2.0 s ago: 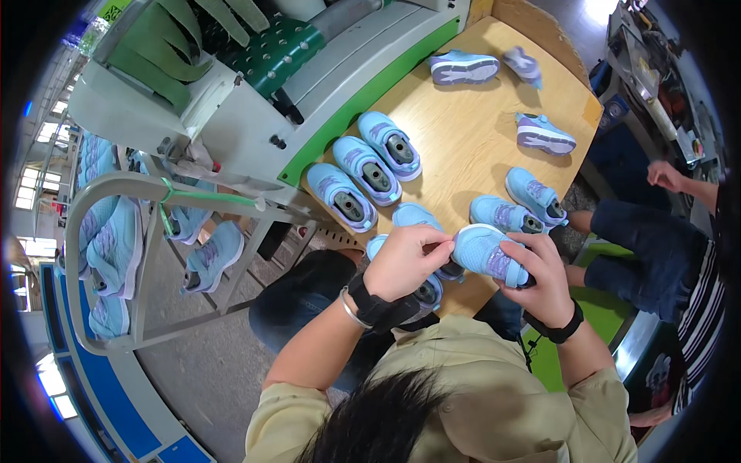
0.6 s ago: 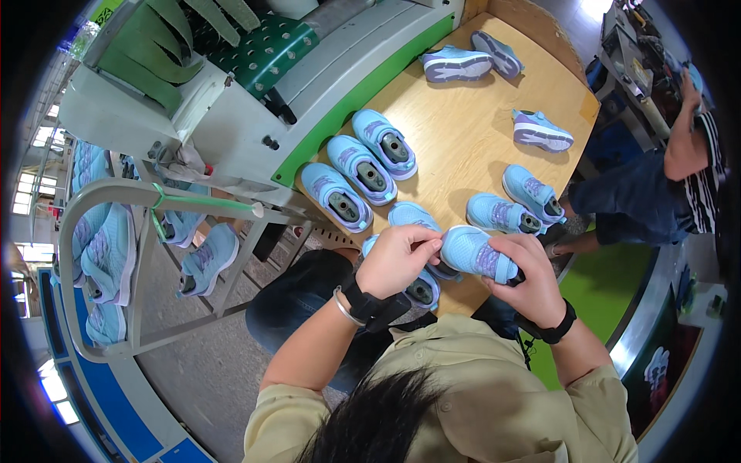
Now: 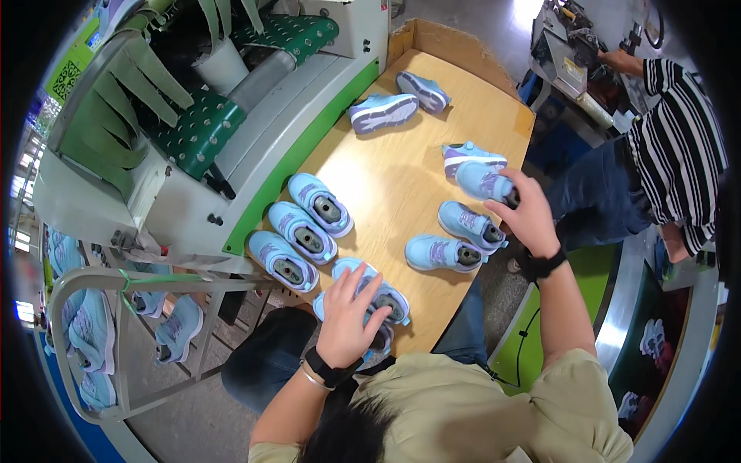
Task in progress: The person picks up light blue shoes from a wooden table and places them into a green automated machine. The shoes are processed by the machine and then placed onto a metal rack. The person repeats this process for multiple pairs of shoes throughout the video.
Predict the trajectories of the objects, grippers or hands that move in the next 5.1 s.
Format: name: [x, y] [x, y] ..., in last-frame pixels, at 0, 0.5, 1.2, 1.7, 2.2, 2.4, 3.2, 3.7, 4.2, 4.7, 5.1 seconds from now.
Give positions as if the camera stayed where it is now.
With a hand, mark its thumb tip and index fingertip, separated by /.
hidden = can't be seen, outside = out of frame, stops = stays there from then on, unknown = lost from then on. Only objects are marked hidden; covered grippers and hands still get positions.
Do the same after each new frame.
light blue shoe: [472, 157] [457, 158] [506, 166] [481, 162] stops
light blue shoe: [383, 112] [383, 112] [383, 112] [383, 112] [383, 112] [383, 112] [383, 112] [373, 140] [360, 174] [340, 148] [160, 184]
light blue shoe: [321, 204] [321, 204] [321, 204] [321, 204] [321, 204] [321, 204] [325, 187] [255, 27] [235, 27] stops
light blue shoe: hidden hidden [440, 136] [440, 136] [408, 151] [358, 236] [174, 109] [133, 116] stops
left hand: [386, 309]/[377, 277] [381, 319]/[370, 280] [379, 324]/[369, 285] [381, 323]/[371, 284] [384, 317]/[358, 264] [389, 291]/[327, 207] [222, 97]/[169, 109] [329, 252]/[298, 222] [329, 248]/[298, 218] [285, 253]/[260, 232] [242, 183]/[179, 156]
right hand: [494, 206]/[504, 175] [462, 176]/[458, 139] [511, 176]/[513, 164] [494, 169]/[484, 139] [437, 147]/[418, 119] [398, 212]/[371, 186] [343, 183]/[346, 158] [274, 46]/[282, 9] [355, 159]/[364, 142] [351, 169]/[348, 138] [319, 217]/[311, 157]

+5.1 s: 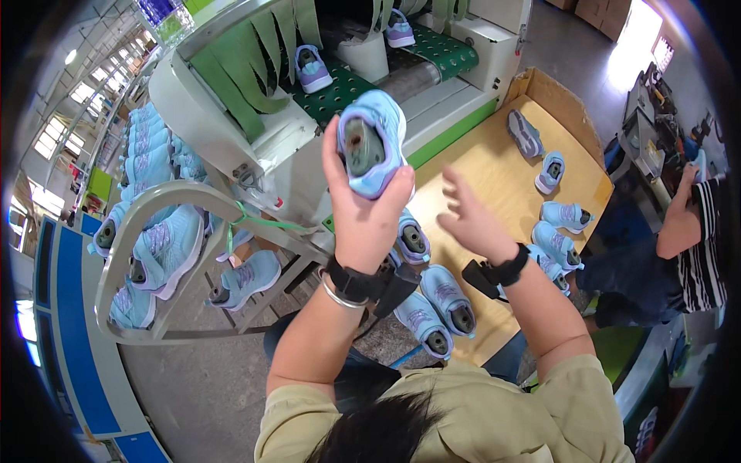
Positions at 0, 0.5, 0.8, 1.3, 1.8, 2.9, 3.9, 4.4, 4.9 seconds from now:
light blue shoe: [370, 141] [340, 83] [339, 72] [339, 72] [339, 72] hidden hidden hidden hidden
light blue shoe: [411, 237] [435, 159] [435, 35] [424, 34] [424, 34] [424, 34] hidden hidden hidden
light blue shoe: [447, 300] [447, 300] [447, 300] [447, 300] [447, 300] [447, 300] [439, 296] [435, 239] [413, 229]
light blue shoe: [510, 286] [510, 286] [510, 286] [510, 286] [510, 286] [510, 286] [510, 286] [510, 286] [476, 249]
left hand: [409, 170]/[342, 122] [377, 96]/[311, 83] [418, 218]/[380, 176] [401, 264]/[361, 231] [390, 265]/[350, 237] [388, 272]/[358, 240] [385, 301]/[355, 278] [400, 315]/[394, 314] [405, 309]/[406, 301]
right hand: [433, 221]/[439, 168] [448, 177]/[459, 134] [445, 54]/[449, 19] [507, 275]/[481, 240] [568, 261]/[575, 248] [522, 280]/[536, 257] [456, 318]/[463, 283] [440, 264]/[452, 226] [479, 270]/[483, 246]

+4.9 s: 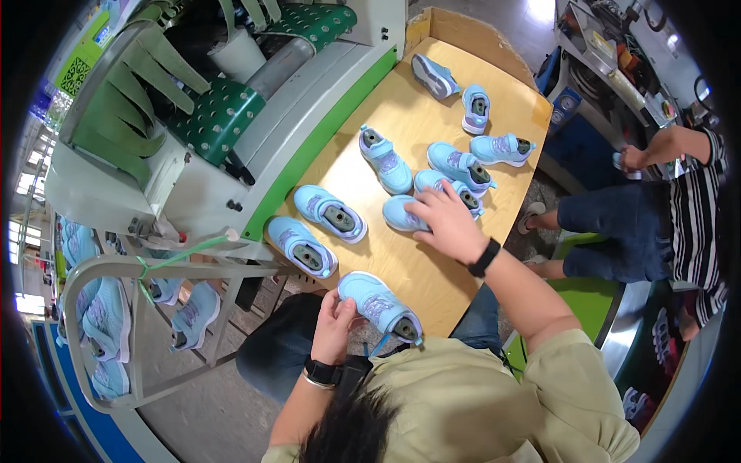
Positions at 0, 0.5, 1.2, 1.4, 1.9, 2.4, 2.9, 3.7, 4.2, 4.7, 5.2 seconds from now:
light blue shoe: [434, 76] [434, 76] [434, 76] [434, 76] [434, 76] [427, 79] [380, 122] stops
light blue shoe: [380, 307] [339, 167] [342, 180] stops
light blue shoe: [408, 213] [437, 225] [438, 235] stops
light blue shoe: [475, 109] [475, 109] [475, 109] [475, 109] [475, 109] [475, 109] [475, 109] [467, 114] [412, 122] stops
light blue shoe: hidden [506, 107] [506, 107] [506, 102] [504, 155] stops
light blue shoe: hidden hidden hidden hidden hidden hidden hidden [435, 49] [430, 53] [436, 104] [446, 109]
left hand: [350, 298]/[351, 288] [312, 149]/[305, 131] [332, 223]/[319, 191] [350, 248]/[330, 207] [351, 247]/[333, 207] [358, 245]/[337, 209] [362, 243]/[341, 208] [367, 238]/[346, 203] [367, 245]/[347, 210] [369, 240]/[351, 206] [302, 241]/[280, 223]
right hand: [418, 234]/[414, 208] [444, 248]/[447, 227] [508, 129]/[505, 126] [500, 123]/[513, 98] [502, 186]/[512, 159] [436, 81]/[450, 67] [421, 154]/[418, 130] [459, 115]/[477, 101] [429, 55]/[443, 47] [455, 116]/[446, 93] [342, 196]/[328, 179]

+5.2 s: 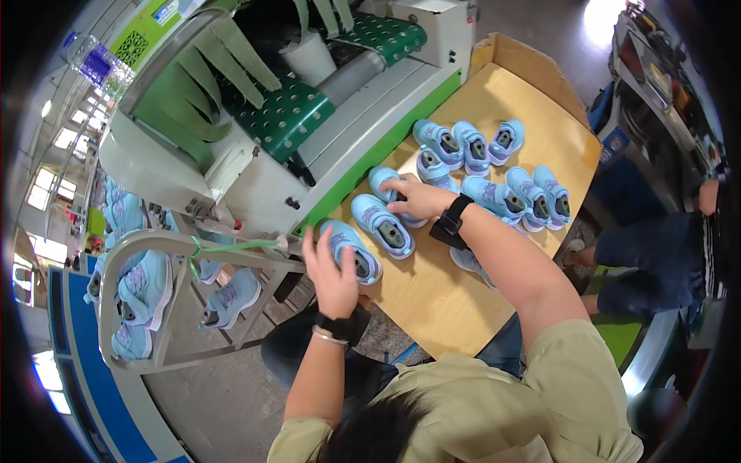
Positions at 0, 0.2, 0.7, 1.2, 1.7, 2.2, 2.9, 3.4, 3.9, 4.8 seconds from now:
light blue shoe: [350, 251] [342, 258] [348, 260] [346, 297] [353, 310] [356, 337] [396, 271] [400, 273] [391, 264] [399, 263]
light blue shoe: [396, 193] [386, 200] [390, 217] [389, 249] [406, 273] [412, 293] [593, 413] outside stops
light blue shoe: [382, 226] [372, 235] [369, 238] [368, 275] [384, 300] [395, 325] [588, 399] [577, 451] stops
left hand: [350, 252]/[331, 232] [340, 267]/[324, 249] [359, 253]/[337, 241] [357, 293]/[322, 276] [357, 317]/[337, 297] [354, 348]/[339, 320] [396, 274]/[389, 242] [404, 280]/[392, 248] [393, 268]/[382, 237] [376, 303]/[373, 283]
right hand: [392, 214]/[380, 195] [390, 224]/[375, 215] [353, 263]/[354, 222] [363, 291]/[361, 253] [386, 318]/[382, 278] [400, 330]/[401, 293] [570, 406]/[588, 398] [574, 447]/[577, 459] [553, 409]/[566, 403] [499, 345]/[498, 329]

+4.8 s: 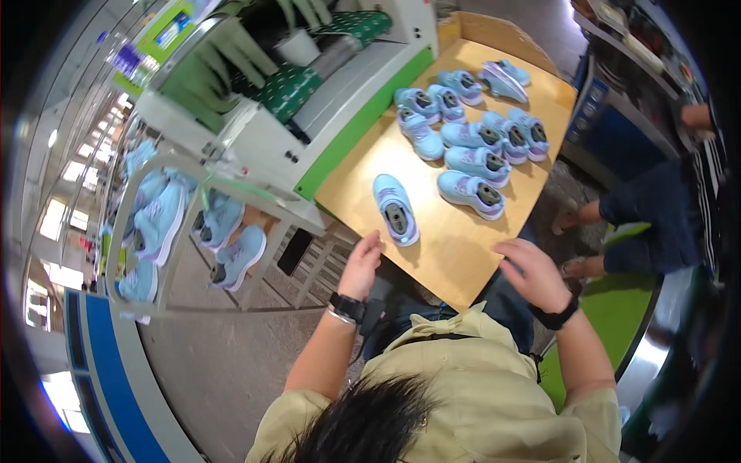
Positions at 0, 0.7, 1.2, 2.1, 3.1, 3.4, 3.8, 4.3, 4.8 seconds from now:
light blue shoe: [395, 210] [389, 204] [387, 206] [603, 311] [630, 378] hidden hidden hidden hidden
light blue shoe: [470, 193] [470, 193] [470, 193] [470, 193] [470, 193] [470, 193] [470, 193] [413, 210] [404, 222]
light blue shoe: [477, 164] [477, 164] [477, 164] [477, 164] [477, 164] [477, 164] [477, 164] [477, 164] [435, 192]
left hand: [375, 250]/[373, 234] [395, 285]/[398, 253] [394, 282]/[396, 250] [394, 186]/[397, 180] [407, 205]/[405, 199] [402, 207]/[403, 200] [405, 211]/[406, 203] [403, 199]/[394, 185] [400, 204]/[388, 190]
right hand: [501, 268]/[496, 249] [392, 235]/[383, 198] [392, 235]/[382, 198] [598, 337]/[625, 316] [635, 389]/[644, 396] [640, 376]/[653, 373] [578, 259]/[586, 237] [438, 227]/[441, 202] [447, 211]/[452, 187]

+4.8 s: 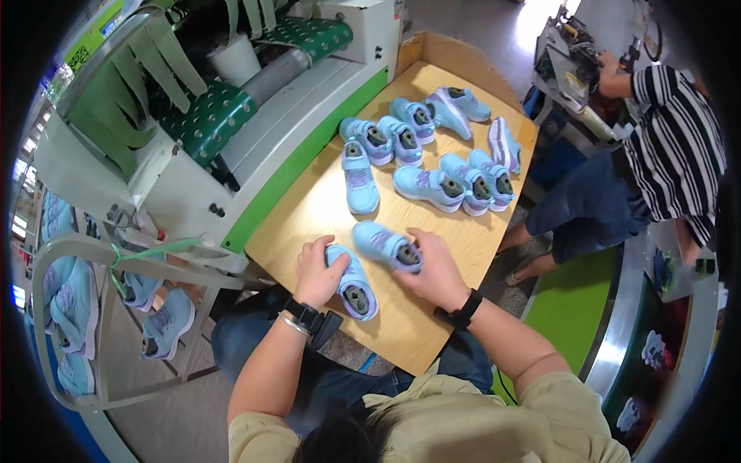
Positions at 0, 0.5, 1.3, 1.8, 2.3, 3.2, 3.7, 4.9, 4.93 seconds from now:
light blue shoe: [428, 186] [413, 193] [387, 235] stops
light blue shoe: [465, 183] [465, 183] [429, 211] [416, 219] stops
light blue shoe: [351, 281] [352, 288] [344, 297] stops
light blue shoe: [387, 247] [369, 260] stops
light blue shoe: [359, 177] [359, 177] [359, 177] [359, 177] [359, 177] [310, 212] [312, 206] [310, 222] [310, 222]
light blue shoe: [491, 178] [491, 178] [455, 193] [446, 208] stops
light blue shoe: [504, 145] [504, 145] [504, 145] [499, 148] [476, 180] [467, 192] [471, 191] stops
left hand: [346, 258]/[331, 239] [332, 255]/[326, 234] [337, 259]/[337, 238] [337, 259]/[336, 240] [330, 239]/[328, 226] [285, 210]/[282, 192] [314, 203]/[291, 193] [283, 246]/[281, 230] [285, 245]/[282, 229]
right hand: [401, 272]/[408, 244] [426, 213]/[439, 195] [461, 205]/[466, 186] [488, 172]/[517, 157] [475, 203]/[488, 172] [469, 216]/[481, 187] [468, 211]/[481, 183] [474, 205]/[484, 180] [474, 205]/[485, 181]

